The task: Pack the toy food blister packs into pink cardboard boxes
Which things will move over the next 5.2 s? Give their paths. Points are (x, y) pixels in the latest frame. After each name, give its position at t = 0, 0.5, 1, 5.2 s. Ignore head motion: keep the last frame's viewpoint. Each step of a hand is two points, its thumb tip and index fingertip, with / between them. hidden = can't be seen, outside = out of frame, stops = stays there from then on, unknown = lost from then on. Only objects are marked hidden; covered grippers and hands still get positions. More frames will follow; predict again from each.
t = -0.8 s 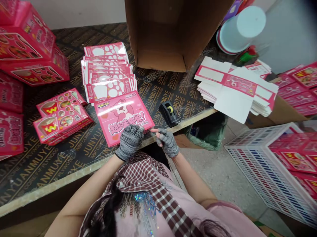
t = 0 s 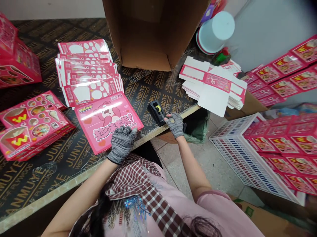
pink cardboard box with bear print: (109, 122) (108, 122) (111, 121) (111, 113)
left hand: (132, 132)/(135, 130) (133, 132)/(134, 130) (121, 140)/(122, 136) (49, 158)/(55, 132)
right hand: (163, 118)/(164, 119) (168, 121)/(167, 124) (164, 127)/(160, 128) unknown

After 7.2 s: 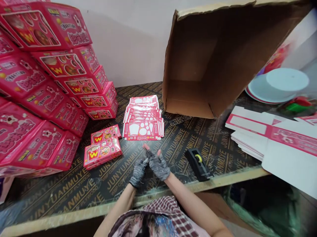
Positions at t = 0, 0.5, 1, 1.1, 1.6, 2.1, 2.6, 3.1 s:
right hand: (154, 151)/(141, 147) (135, 178)/(129, 171) (160, 169)/(145, 155) (158, 171)/(143, 157) (154, 179)/(139, 165) (143, 191)/(140, 163) (139, 194)/(140, 163) (147, 186)/(141, 180)

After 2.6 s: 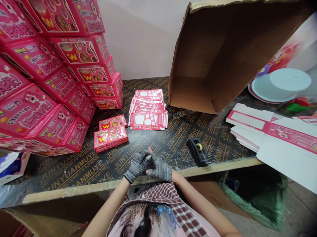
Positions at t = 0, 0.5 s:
left hand: (151, 156)/(152, 156) (136, 144)/(137, 145)
right hand: (146, 172)/(147, 147) (153, 165)/(147, 161)

